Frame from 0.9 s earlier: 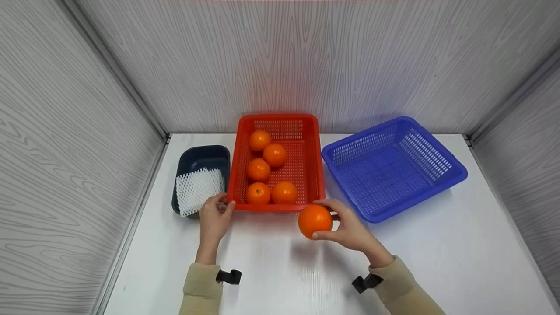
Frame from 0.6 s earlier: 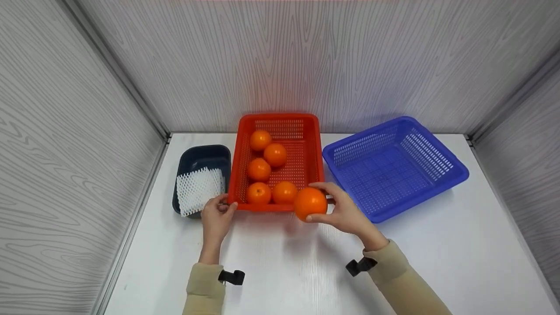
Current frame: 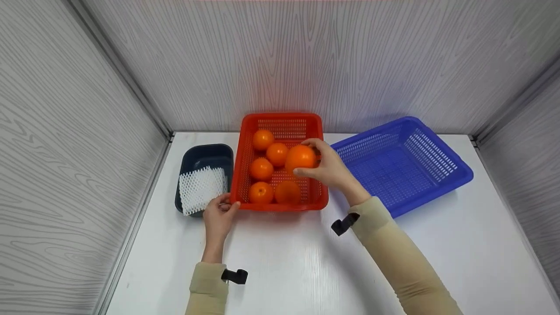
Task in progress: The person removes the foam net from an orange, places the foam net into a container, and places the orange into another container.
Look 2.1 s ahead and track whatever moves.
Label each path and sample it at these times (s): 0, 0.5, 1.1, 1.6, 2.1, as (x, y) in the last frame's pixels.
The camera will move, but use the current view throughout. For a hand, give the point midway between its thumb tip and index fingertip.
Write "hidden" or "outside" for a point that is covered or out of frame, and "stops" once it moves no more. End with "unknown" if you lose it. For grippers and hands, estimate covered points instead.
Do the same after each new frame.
orange: (301, 160) (296, 146) (298, 157) (299, 170) (299, 175)
right hand: (294, 153) (289, 139) (291, 151) (293, 165) (292, 168)

